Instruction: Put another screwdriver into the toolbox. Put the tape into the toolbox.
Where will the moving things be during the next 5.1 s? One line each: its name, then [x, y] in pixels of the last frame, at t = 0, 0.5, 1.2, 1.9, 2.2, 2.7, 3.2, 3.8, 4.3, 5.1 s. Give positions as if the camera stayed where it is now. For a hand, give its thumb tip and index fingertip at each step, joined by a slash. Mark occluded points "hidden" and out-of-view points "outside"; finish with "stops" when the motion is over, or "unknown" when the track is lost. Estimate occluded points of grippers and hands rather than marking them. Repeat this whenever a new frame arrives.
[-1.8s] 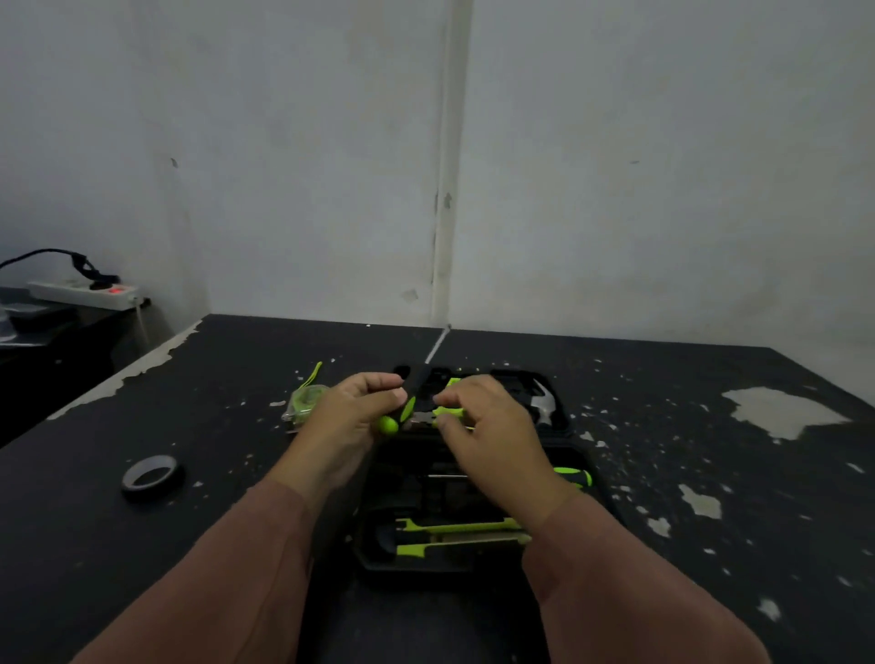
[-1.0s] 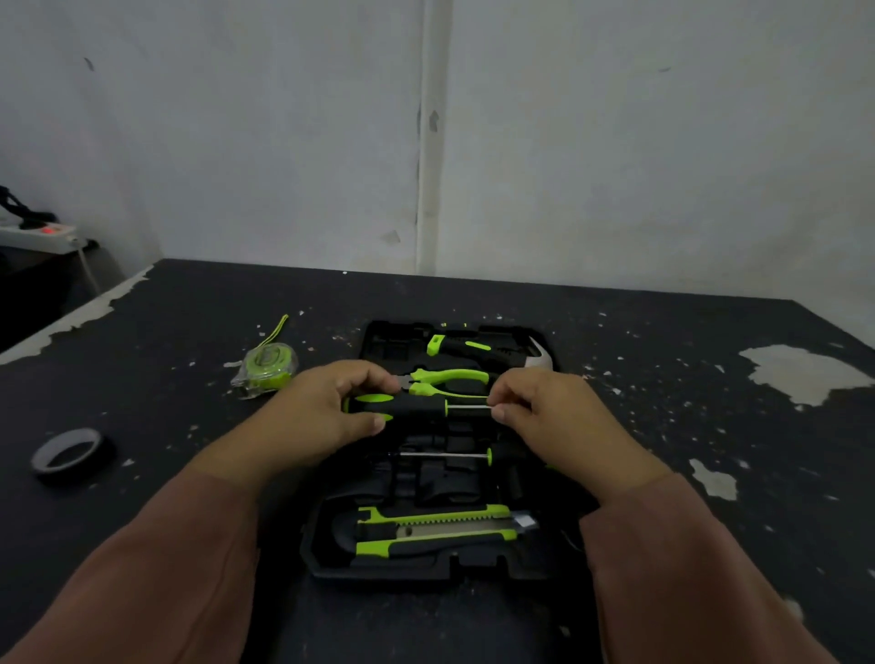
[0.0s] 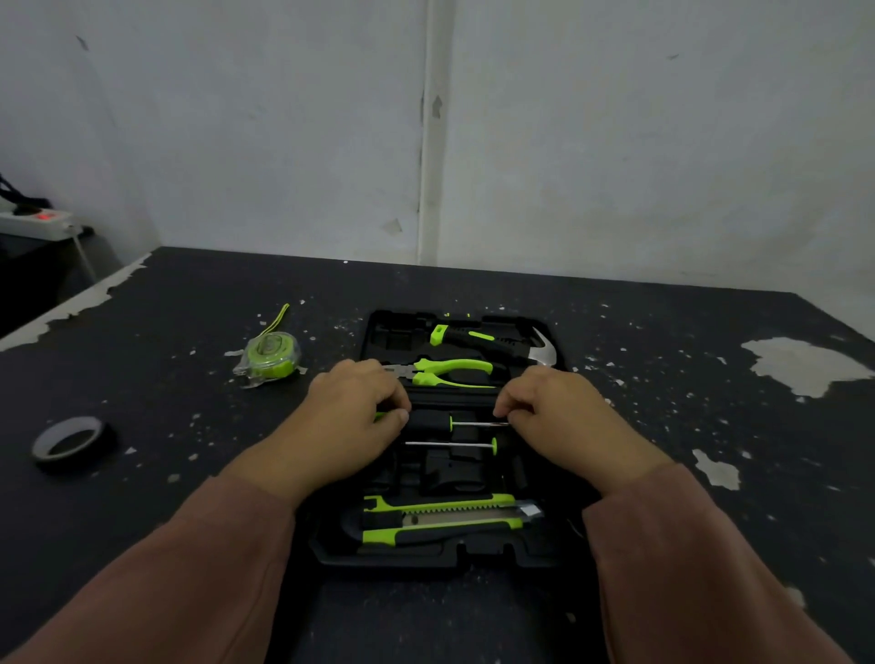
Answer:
black tape roll: [72, 442] [72, 442] [72, 442] [72, 442] [72, 442] [72, 442] [80, 444] [216, 412] [558, 465] [593, 502]
left hand: [408, 407]/[412, 409] [397, 404]/[399, 395] [393, 397]/[391, 390] [363, 396]/[372, 384] [277, 403]/[290, 389] [6, 437]/[25, 406] [56, 452]/[44, 410] [211, 442]/[185, 373] [565, 492]/[543, 412] [610, 522]/[592, 451]
right hand: [515, 405]/[492, 410] [511, 408]/[477, 409] [507, 425]/[486, 426] [476, 432]/[463, 414] [292, 458]/[283, 432] [96, 493]/[114, 446] [79, 457]/[91, 422] [241, 436]/[229, 377] [576, 505]/[566, 439] [617, 534]/[601, 485]

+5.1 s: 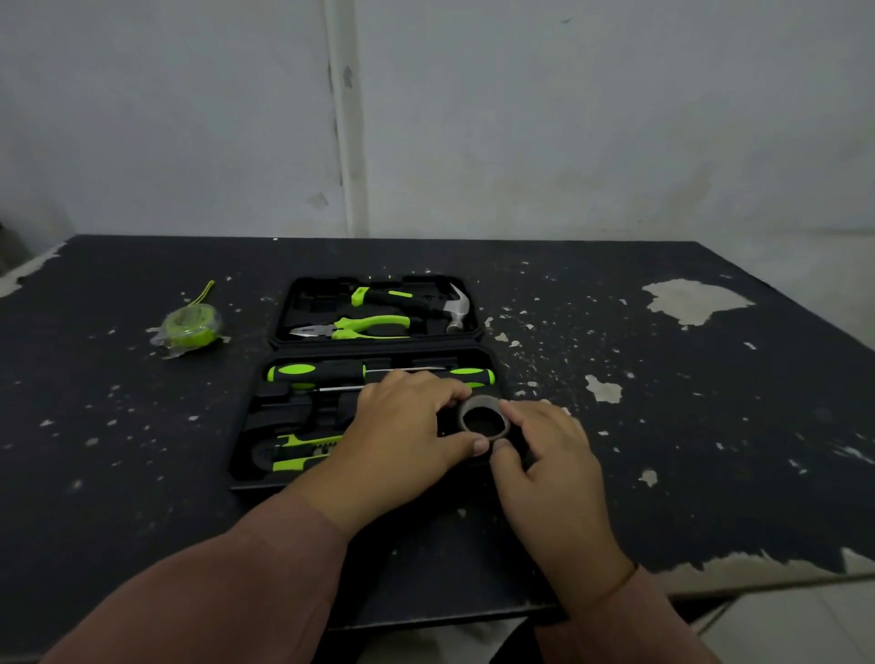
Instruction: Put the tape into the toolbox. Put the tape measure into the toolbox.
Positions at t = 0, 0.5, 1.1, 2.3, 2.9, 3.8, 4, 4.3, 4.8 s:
green tape measure: [191, 326] [191, 326] [191, 326] [191, 326] [193, 322] [195, 316] [188, 305] [191, 293] [251, 302]
left hand: [492, 431]/[481, 376] [491, 435]/[480, 388] [475, 419]/[480, 388] [399, 379]/[414, 354] [208, 292]/[223, 272] [199, 313]/[190, 323] [195, 305]/[179, 293] [193, 301]/[170, 272] [244, 313]/[229, 248]
right hand: [498, 440]/[490, 405] [496, 439]/[487, 431] [487, 439]/[487, 389] [480, 421]/[487, 380] [233, 331]/[234, 297] [206, 327]/[201, 328] [202, 321]/[194, 316] [204, 297]/[209, 283] [240, 295]/[225, 237]

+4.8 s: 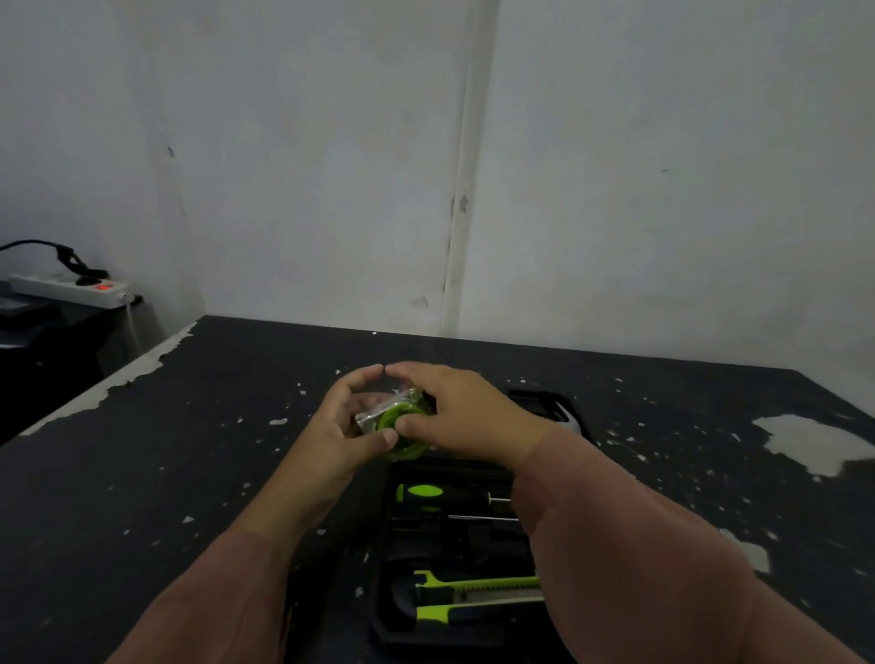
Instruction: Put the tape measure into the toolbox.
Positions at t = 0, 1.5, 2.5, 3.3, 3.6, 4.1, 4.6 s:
green tape measure: [399, 422] [432, 395] [432, 400] [441, 400] stops
left hand: [398, 435]/[388, 370] [416, 389]/[417, 360] [420, 392]/[411, 371] [433, 396]/[439, 377] [436, 396]/[437, 378] [446, 401]/[439, 380] [446, 399]/[439, 380]
right hand: [396, 417]/[384, 358] [442, 376]/[445, 379] [450, 382]/[450, 389] [452, 387]/[444, 386] [467, 398]/[451, 378] [499, 386]/[485, 385] [497, 395]/[487, 396]

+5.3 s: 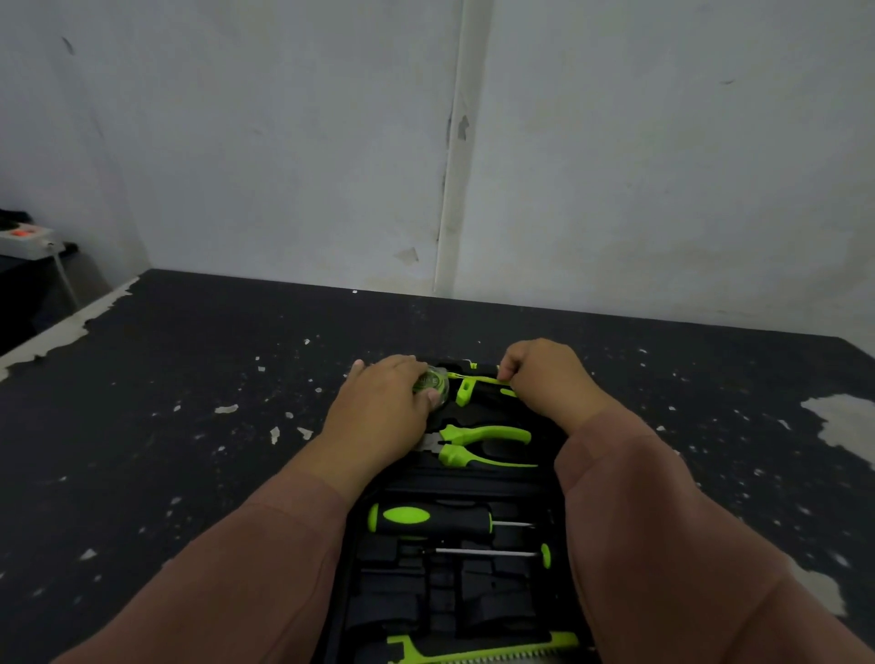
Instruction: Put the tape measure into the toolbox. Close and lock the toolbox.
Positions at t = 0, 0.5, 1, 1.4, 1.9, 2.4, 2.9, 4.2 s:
green tape measure: [429, 386] [429, 385] [423, 385] [423, 386] [420, 368] [420, 351] [451, 495] hidden
black toolbox with green latch: [472, 494] [472, 494] [472, 494] [471, 492] [470, 488] [509, 509] [574, 645] outside
left hand: [433, 383]/[428, 352] [430, 384]/[428, 354] [413, 376]/[387, 346] [418, 372]/[388, 383] [422, 364]/[395, 364] [413, 365]/[397, 300] [435, 511]/[434, 417] outside
right hand: [520, 374]/[499, 379] [527, 366]/[514, 372] [530, 369]/[522, 368] [529, 375]/[522, 356] [524, 350]/[529, 335] [565, 323]/[605, 301] [665, 424]/[709, 346] outside/[770, 650]

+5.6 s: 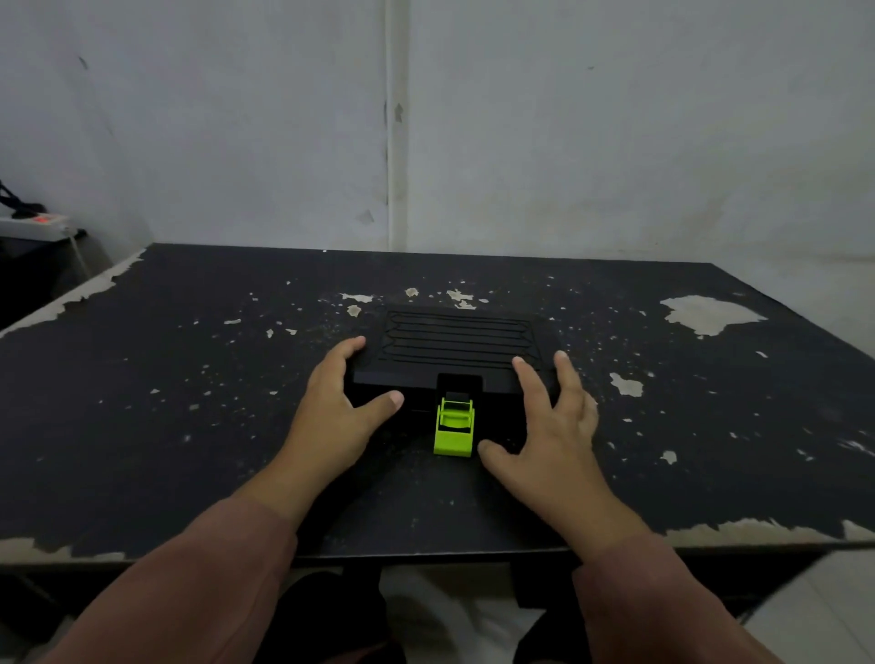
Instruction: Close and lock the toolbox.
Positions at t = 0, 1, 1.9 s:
left hand: [399, 394]/[366, 334] [442, 444]/[431, 352] [443, 427]/[427, 362]
right hand: [477, 439]/[515, 353] [458, 432]/[519, 371] [472, 397]/[515, 378]

